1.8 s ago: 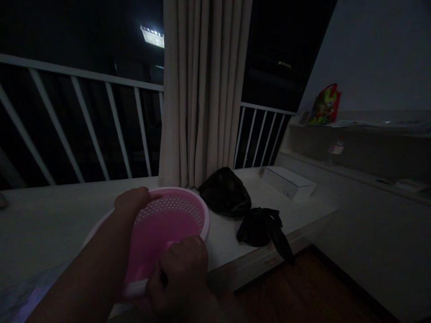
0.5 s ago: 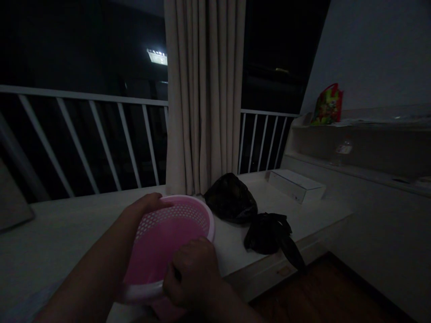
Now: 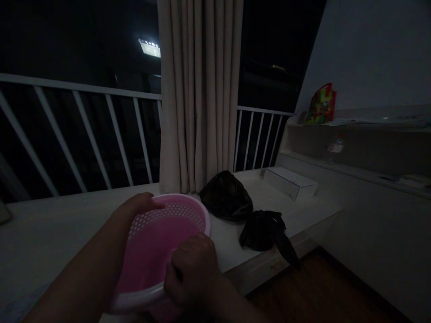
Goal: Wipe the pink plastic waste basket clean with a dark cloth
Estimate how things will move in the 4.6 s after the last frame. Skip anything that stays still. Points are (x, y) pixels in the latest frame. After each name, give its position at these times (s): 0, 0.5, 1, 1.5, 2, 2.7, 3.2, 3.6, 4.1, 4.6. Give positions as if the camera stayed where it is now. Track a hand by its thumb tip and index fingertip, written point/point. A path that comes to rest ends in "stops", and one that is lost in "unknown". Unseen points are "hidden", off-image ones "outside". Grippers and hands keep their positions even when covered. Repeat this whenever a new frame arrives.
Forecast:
pink plastic waste basket: (160, 249) (161, 253) (160, 257) (165, 256) (156, 254) (161, 248) (157, 248) (157, 247) (159, 248) (160, 249)
dark cloth: (178, 274) (180, 279) (181, 286) (183, 289) (184, 278) (180, 275) (174, 273) (173, 273) (175, 273) (178, 276)
printed paper sheet: (20, 307) (20, 307) (20, 307) (20, 307) (20, 307) (20, 307) (20, 307) (20, 307) outside outside
left hand: (165, 207)/(154, 202) (166, 205)/(152, 204) (167, 204)/(152, 205) (168, 202)/(151, 204) (145, 189)/(135, 192) outside (38, 322)/(54, 300) (26, 314)/(42, 299) outside outside
right hand: (171, 271)/(176, 275) (173, 270)/(178, 280) (173, 276)/(179, 286) (173, 276)/(179, 287) (172, 268)/(183, 283) (176, 260)/(186, 270) (173, 261)/(180, 277) (173, 261)/(179, 278) (175, 261)/(183, 275) (174, 261)/(184, 274)

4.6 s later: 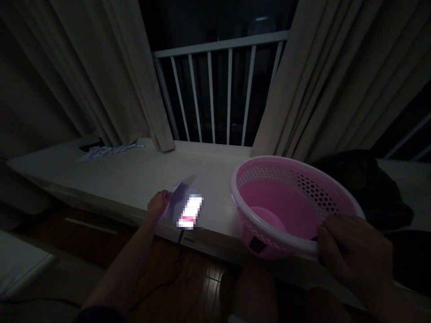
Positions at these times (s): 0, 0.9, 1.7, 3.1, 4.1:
printed paper sheet: (179, 196) (176, 192) (175, 194) (172, 195) (169, 190)
left hand: (170, 193)/(168, 196) (184, 202)/(191, 198) (174, 202)/(174, 198) (189, 213)/(180, 211) (155, 199)/(157, 199)

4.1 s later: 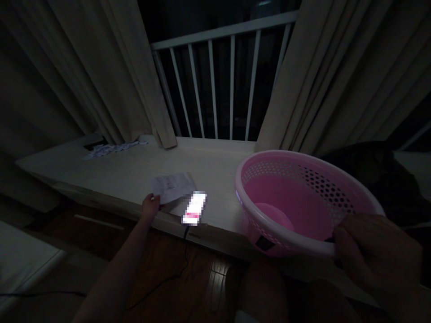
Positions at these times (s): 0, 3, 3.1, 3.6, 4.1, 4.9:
pink plastic waste basket: (300, 203) (300, 212) (301, 211) (286, 204) (289, 206) (286, 208)
dark cloth: (333, 242) (326, 233) (330, 234) (341, 244) (349, 247) (343, 251)
printed paper sheet: (173, 188) (250, 192) stops
left hand: (159, 196)/(161, 196) (328, 126)/(308, 145) (310, 132)/(296, 146) (279, 146)/(277, 150) (287, 148)/(284, 154) (286, 148)/(283, 153)
right hand: (335, 228)/(341, 249) (322, 225)/(322, 232) (326, 227)/(326, 235) (334, 233)/(339, 243) (336, 233)/(347, 248) (322, 235)/(330, 249)

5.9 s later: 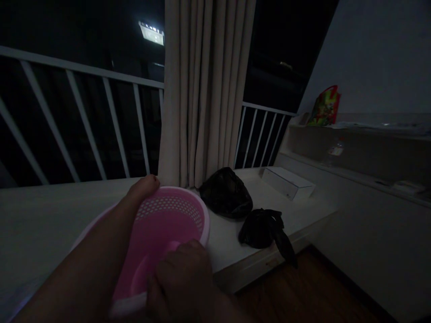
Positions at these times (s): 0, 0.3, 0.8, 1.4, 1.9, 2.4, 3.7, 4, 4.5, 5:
dark cloth: hidden hidden hidden (162, 278) (156, 289) (155, 291) (161, 290) (163, 284) (159, 282) (184, 267)
left hand: (158, 182)/(158, 185) (163, 183)/(162, 187) (178, 187)/(170, 192) (176, 198)/(165, 193) (176, 198)/(164, 193) stops
right hand: (145, 280)/(154, 288) (140, 285)/(152, 289) (144, 280)/(153, 286) (150, 271)/(160, 278) (150, 274)/(157, 280) (152, 272)/(157, 279) (156, 276)/(161, 280) (158, 277)/(163, 280) (143, 279)/(161, 276) (166, 263)/(177, 272)

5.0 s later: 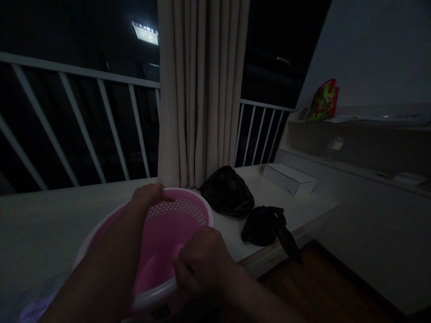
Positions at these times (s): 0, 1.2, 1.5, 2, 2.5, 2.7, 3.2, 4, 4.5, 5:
dark cloth: (189, 268) (179, 278) (173, 277) (179, 273) (165, 275) (184, 257) (185, 263) (171, 277) (181, 275) (188, 273)
left hand: (176, 198)/(162, 194) (171, 198)/(157, 195) (169, 198)/(155, 195) (173, 199)/(157, 198) (174, 199)/(158, 198) (173, 199)/(157, 198) stops
right hand: (170, 265)/(182, 274) (169, 272)/(176, 275) (168, 271)/(174, 271) (166, 270)/(177, 272) (150, 278)/(169, 274) (166, 260)/(179, 263) (175, 260)/(181, 264) (168, 272)/(172, 273) (176, 266)/(178, 272) (181, 264)/(184, 271)

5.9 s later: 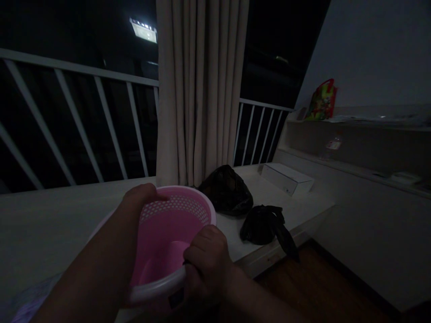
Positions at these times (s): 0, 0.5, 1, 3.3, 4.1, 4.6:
right hand: (183, 270)/(187, 272) (187, 260)/(192, 264) (181, 263)/(188, 269) (157, 263)/(166, 259) (158, 254)/(165, 253) (159, 252)/(167, 252)

